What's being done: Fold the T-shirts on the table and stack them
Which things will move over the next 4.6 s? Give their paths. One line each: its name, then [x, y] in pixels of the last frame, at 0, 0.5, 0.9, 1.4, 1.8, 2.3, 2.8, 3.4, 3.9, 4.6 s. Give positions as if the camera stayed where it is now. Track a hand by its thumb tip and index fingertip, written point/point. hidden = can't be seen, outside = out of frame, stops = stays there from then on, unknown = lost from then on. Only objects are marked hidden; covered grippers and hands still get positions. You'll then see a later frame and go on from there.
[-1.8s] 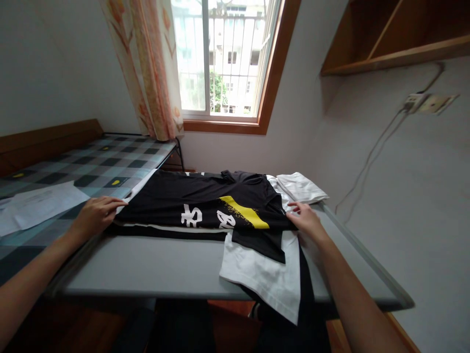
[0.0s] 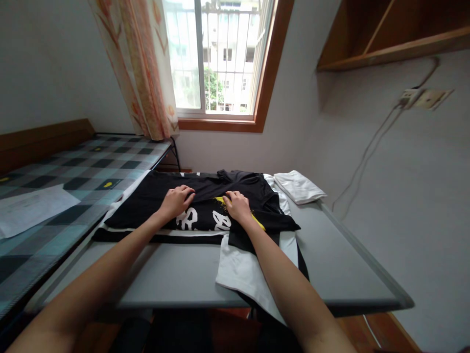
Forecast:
left hand: [193, 195]/[194, 193] [205, 197]/[205, 196] [188, 191]/[188, 192] [189, 193]/[187, 194] [189, 194]/[188, 193] [188, 194]/[188, 193] [188, 194]/[188, 193] [188, 194]/[187, 193] [194, 190]/[196, 187] [224, 175]/[223, 178]
right hand: [225, 197]/[227, 194] [262, 189]/[262, 186] [271, 188]/[270, 189] [273, 188]/[272, 187] [253, 177]/[250, 174] [239, 175]/[240, 173] [243, 169]/[242, 166] [252, 190]/[254, 192] [256, 186]/[253, 185] [260, 187]/[257, 183]

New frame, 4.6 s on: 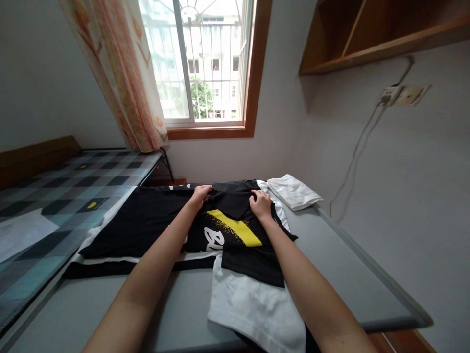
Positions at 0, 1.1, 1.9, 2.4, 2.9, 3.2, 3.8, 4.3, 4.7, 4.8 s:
left hand: [214, 186]/[213, 189] [217, 195]/[216, 188] [215, 198]/[219, 194] [227, 200]/[224, 191] [187, 194]/[192, 190] [159, 195]/[163, 191] [141, 195]/[140, 193] [131, 200]/[134, 197] [106, 222]/[113, 220] [103, 230]/[111, 228]
right hand: [252, 196]/[250, 191] [243, 198]/[242, 192] [244, 205]/[241, 204] [242, 201]/[250, 193] [243, 202]/[250, 194] [243, 202]/[250, 194] [258, 186]/[255, 184] [251, 189]/[251, 187] [264, 207]/[262, 207] [265, 213]/[264, 213]

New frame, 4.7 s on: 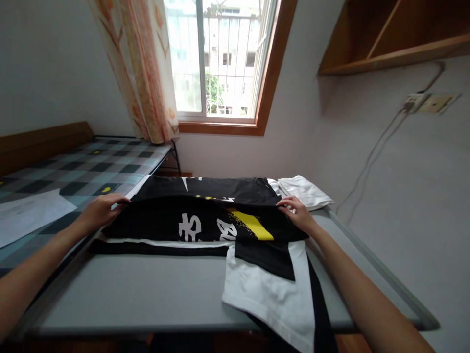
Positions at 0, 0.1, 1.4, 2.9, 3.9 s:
left hand: [125, 206]/[131, 204] [122, 212]/[128, 212] [110, 231]/[118, 229] [246, 220]/[247, 219] [180, 203]/[178, 200]
right hand: [277, 204]/[274, 204] [278, 210]/[276, 211] [288, 216]/[284, 214] [282, 216]/[284, 218] [284, 218]/[284, 218]

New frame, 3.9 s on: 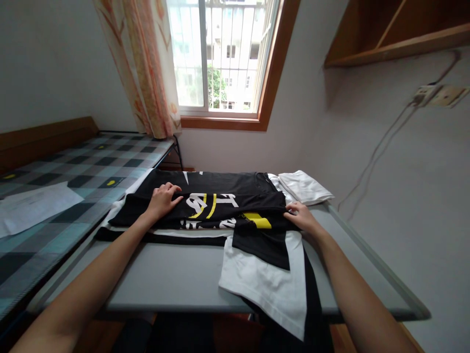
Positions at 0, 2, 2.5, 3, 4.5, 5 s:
left hand: [181, 196]/[179, 193] [159, 195]/[160, 195] [161, 191]/[161, 192] [161, 189]/[162, 188] [150, 201]/[149, 192] [125, 225]/[141, 209]
right hand: [283, 212]/[283, 212] [279, 195]/[278, 198] unknown

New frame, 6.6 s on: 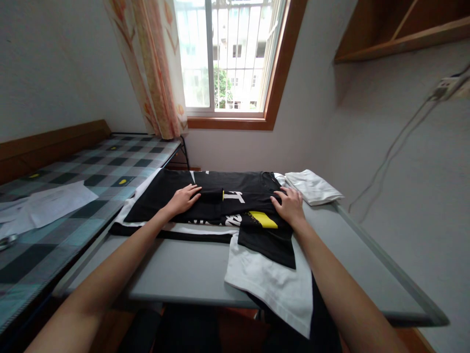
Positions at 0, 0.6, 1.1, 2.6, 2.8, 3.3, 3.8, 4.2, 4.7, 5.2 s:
left hand: [200, 195]/[203, 189] [190, 190]/[189, 187] [206, 203]/[206, 192] [191, 184]/[188, 186] [190, 187]/[189, 187] [212, 204]/[217, 196] [216, 209]/[219, 196] stops
right hand: [272, 197]/[274, 193] [231, 200]/[237, 206] [213, 202]/[221, 197] [206, 210]/[202, 206] [206, 209]/[203, 208] [211, 201]/[214, 209] [235, 199]/[239, 191] [276, 200]/[280, 194] [288, 210]/[296, 218] [289, 211]/[295, 214]

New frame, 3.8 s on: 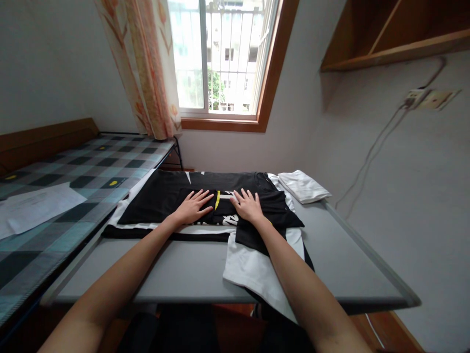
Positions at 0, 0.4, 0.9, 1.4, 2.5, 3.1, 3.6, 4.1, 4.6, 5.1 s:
right hand: [231, 199]/[235, 191] [270, 199]/[274, 193] [281, 208]/[289, 216] [282, 210]/[288, 212] [239, 194]/[237, 187] [229, 193]/[230, 189] [222, 186]/[222, 186] [219, 189]/[221, 188] [219, 202]/[219, 192] [234, 196]/[232, 192]

